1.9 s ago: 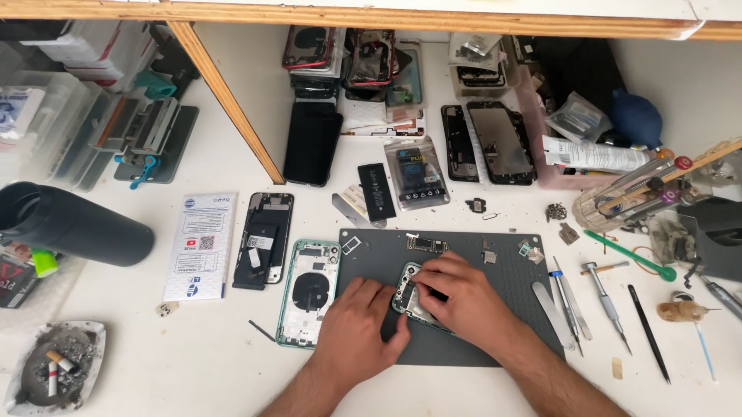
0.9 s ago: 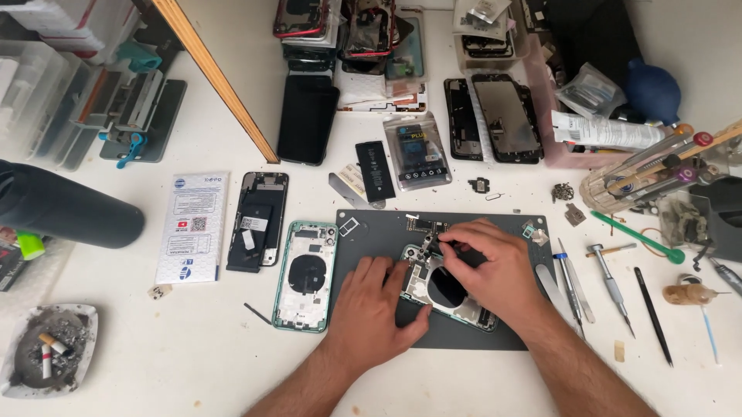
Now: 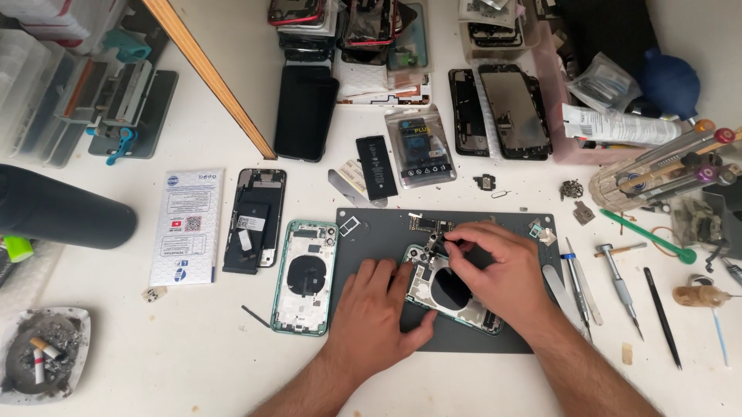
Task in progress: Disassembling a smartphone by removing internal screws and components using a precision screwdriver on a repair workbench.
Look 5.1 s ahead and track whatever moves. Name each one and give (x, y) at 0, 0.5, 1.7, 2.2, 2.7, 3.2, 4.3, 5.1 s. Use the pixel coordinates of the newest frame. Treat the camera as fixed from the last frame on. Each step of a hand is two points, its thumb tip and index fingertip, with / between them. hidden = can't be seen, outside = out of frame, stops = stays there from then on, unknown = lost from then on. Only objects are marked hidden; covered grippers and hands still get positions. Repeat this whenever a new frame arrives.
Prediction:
small silver metal bracket: (434, 243) (433, 243) (411, 277) stops
left hand: (434, 312)/(410, 268) (433, 313)/(408, 268) (389, 292)/(391, 279) (393, 298)/(395, 290) stops
right hand: (451, 245)/(445, 238) (451, 246)/(447, 238) (429, 270)/(427, 265) (426, 272)/(424, 269) (422, 274)/(418, 272) (423, 276)/(415, 272) stops

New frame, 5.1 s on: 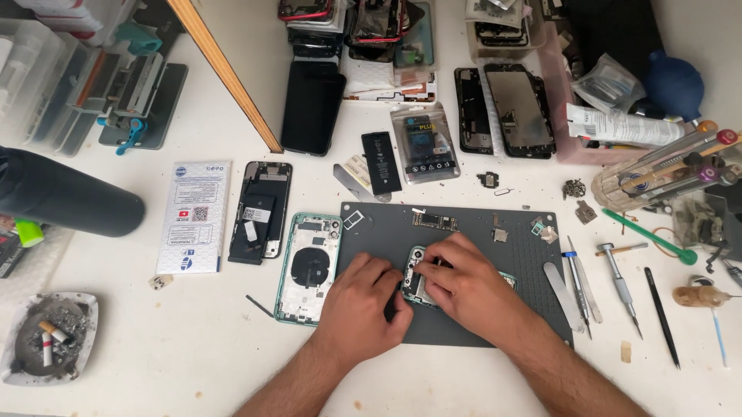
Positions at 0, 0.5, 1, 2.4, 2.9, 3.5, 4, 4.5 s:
red phone housing: (306, 7) (306, 7) (306, 7) (304, 7) (314, 9) (342, 63) (447, 281) (437, 314)
left hand: (397, 293)/(399, 282) (397, 293)/(398, 284) (435, 333)/(412, 347) unknown
right hand: (425, 275)/(415, 269) (426, 269)/(417, 264) (449, 242)/(449, 236) outside/(337, 7) outside/(361, 1) (411, 111)/(400, 102) (515, 327)/(496, 291) (511, 344)/(495, 309)

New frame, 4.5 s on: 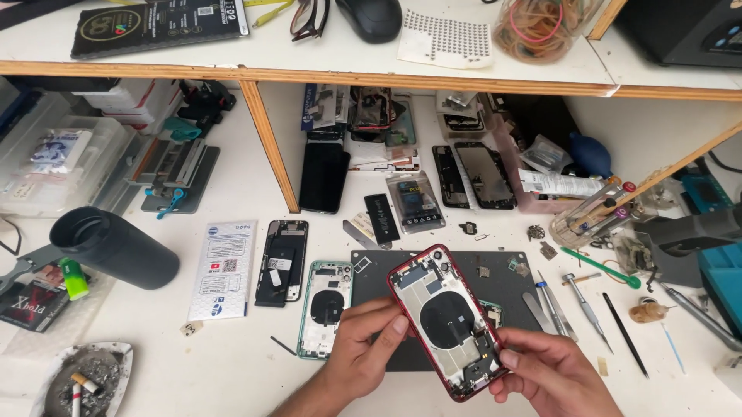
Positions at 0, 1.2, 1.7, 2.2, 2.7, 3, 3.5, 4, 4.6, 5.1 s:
red phone housing: (448, 321) (398, 149) (325, 105) (330, 99) stops
small silver metal bracket: (420, 304) (420, 304) (420, 304) (420, 304) (420, 304) (420, 305) (419, 304) (440, 303) (450, 310) (459, 278)
left hand: (402, 317)/(420, 329) (452, 361)/(427, 376) (453, 352)/(417, 368) (407, 313)/(400, 322) (423, 323)/(416, 285) (415, 327)/(414, 281) (410, 328)/(415, 281) (408, 324)/(414, 280) (407, 325)/(417, 280) (429, 327)/(425, 284)
right hand: (508, 359)/(490, 332) (431, 172)/(424, 170) (339, 100)/(347, 89) (380, 157)/(372, 138) (448, 306)/(445, 286) (433, 304)/(431, 289) (433, 300)/(433, 295) (446, 294)/(446, 289) (459, 305)/(456, 298) (475, 277)/(473, 270)

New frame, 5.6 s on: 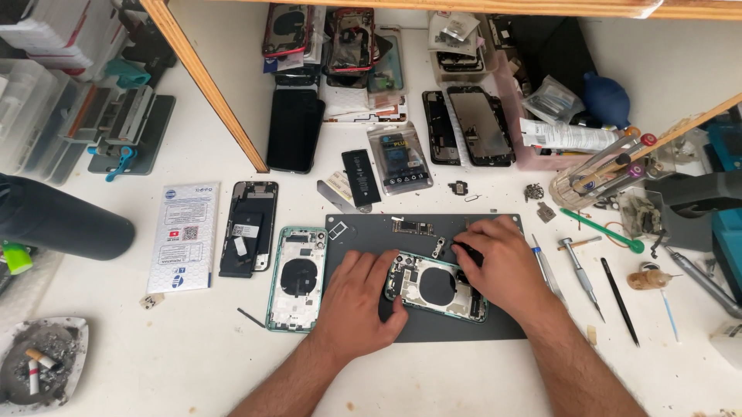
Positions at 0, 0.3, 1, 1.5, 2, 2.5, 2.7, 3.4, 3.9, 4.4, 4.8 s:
teal phone chassis with internal components: (437, 286) (437, 286) (434, 294) (426, 289) (413, 286) (409, 285) (414, 290) (412, 301) stops
silver precision screwdriver: (583, 277) (583, 277) (583, 277) (583, 277) (571, 256) (580, 235) (558, 232) (459, 247) (450, 249) (443, 248) (436, 252)
left hand: (399, 297)/(396, 254) (398, 298)/(396, 254) (388, 291)/(379, 266) (417, 289)/(426, 270) (382, 258)/(431, 264) (375, 243)/(432, 258) (384, 249)/(437, 258) (398, 261)/(403, 249) stops
right hand: (456, 248)/(455, 238) (458, 247)/(459, 232) (437, 333)/(451, 272) (408, 326)/(445, 268) (564, 272)/(558, 257) (579, 250)/(572, 232) (536, 245)/(535, 224) (437, 258)/(485, 230) (428, 259)/(472, 232) (426, 260)/(463, 233) (420, 262)/(452, 236)

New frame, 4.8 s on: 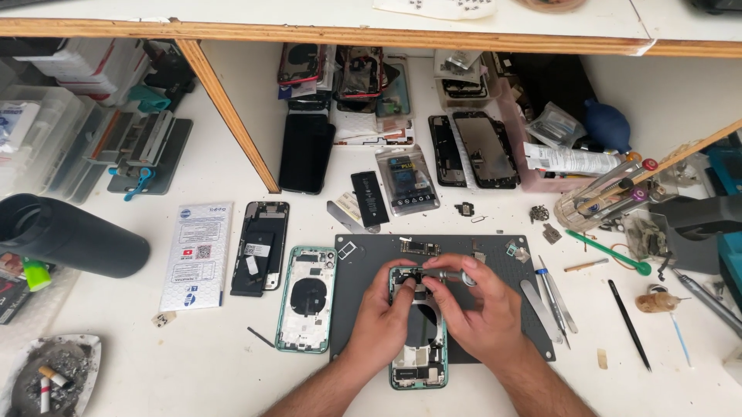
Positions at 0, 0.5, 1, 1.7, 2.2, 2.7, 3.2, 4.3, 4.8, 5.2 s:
left hand: (410, 282)/(418, 271) (410, 281)/(417, 272) (406, 277)/(418, 271) (410, 278)/(417, 288) (410, 278)/(417, 290) (409, 278)/(418, 283) (407, 277)/(417, 284) (407, 275)/(416, 286) (408, 277)/(416, 285) (406, 277)/(415, 290)
right hand: (431, 285)/(464, 260) (437, 290)/(465, 269) (440, 291)/(464, 268) (445, 291)/(482, 270) (442, 290)/(475, 267) (439, 293)/(464, 275) (436, 292)/(462, 273) (443, 294)/(473, 268) (442, 297)/(470, 271) (442, 295)/(468, 271)

